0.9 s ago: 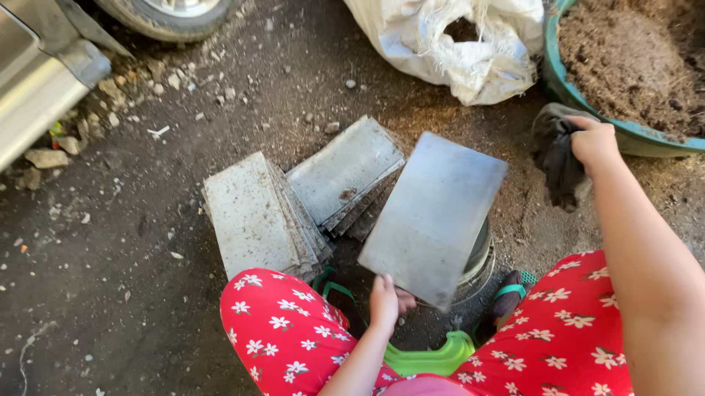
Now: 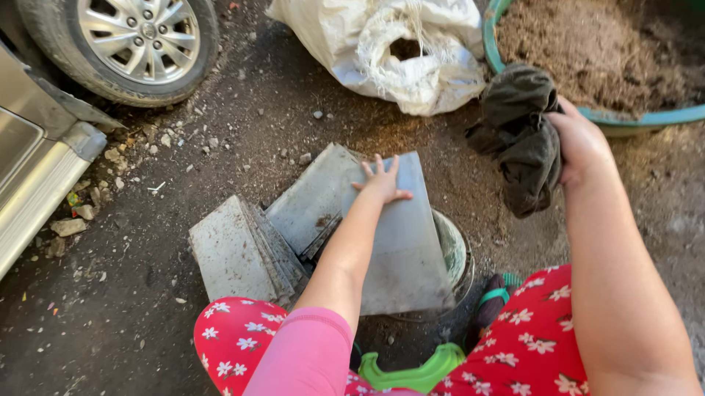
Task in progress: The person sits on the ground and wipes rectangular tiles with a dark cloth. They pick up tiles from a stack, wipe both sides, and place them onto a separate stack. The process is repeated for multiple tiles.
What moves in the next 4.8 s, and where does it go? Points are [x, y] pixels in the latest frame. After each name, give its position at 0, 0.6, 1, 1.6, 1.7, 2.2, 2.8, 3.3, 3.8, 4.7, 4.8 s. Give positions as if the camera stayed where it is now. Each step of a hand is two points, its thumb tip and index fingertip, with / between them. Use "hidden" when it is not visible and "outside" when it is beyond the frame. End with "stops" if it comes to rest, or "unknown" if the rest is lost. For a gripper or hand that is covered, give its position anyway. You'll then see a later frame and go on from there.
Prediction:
gray rectangular tile: [394, 236] [416, 235] [422, 242] [399, 242] [398, 239] [403, 234] [398, 226] [403, 220] [373, 219] [397, 197] [397, 197]
dark cloth: [520, 134] [458, 168] [381, 238] [509, 151] [466, 148] [442, 201] [374, 222] [370, 243] [490, 195] [336, 214] [352, 224]
left hand: [415, 198]/[395, 155] [339, 245]/[338, 244] [348, 259]/[350, 267] [341, 262]/[343, 272] [339, 262]/[342, 269] [345, 262]/[348, 271] [324, 262]/[338, 257] [348, 258]/[352, 251] [323, 259]/[325, 253] [338, 254]/[333, 249] [338, 251]/[334, 246]
right hand: [538, 111]/[533, 86] [463, 157]/[446, 139] [368, 254]/[352, 242] [499, 159]/[491, 144] [464, 169]/[450, 154] [437, 218]/[421, 206] [381, 234]/[361, 229] [361, 259]/[344, 245] [491, 177]/[486, 157] [351, 223]/[335, 216] [356, 235]/[333, 227]

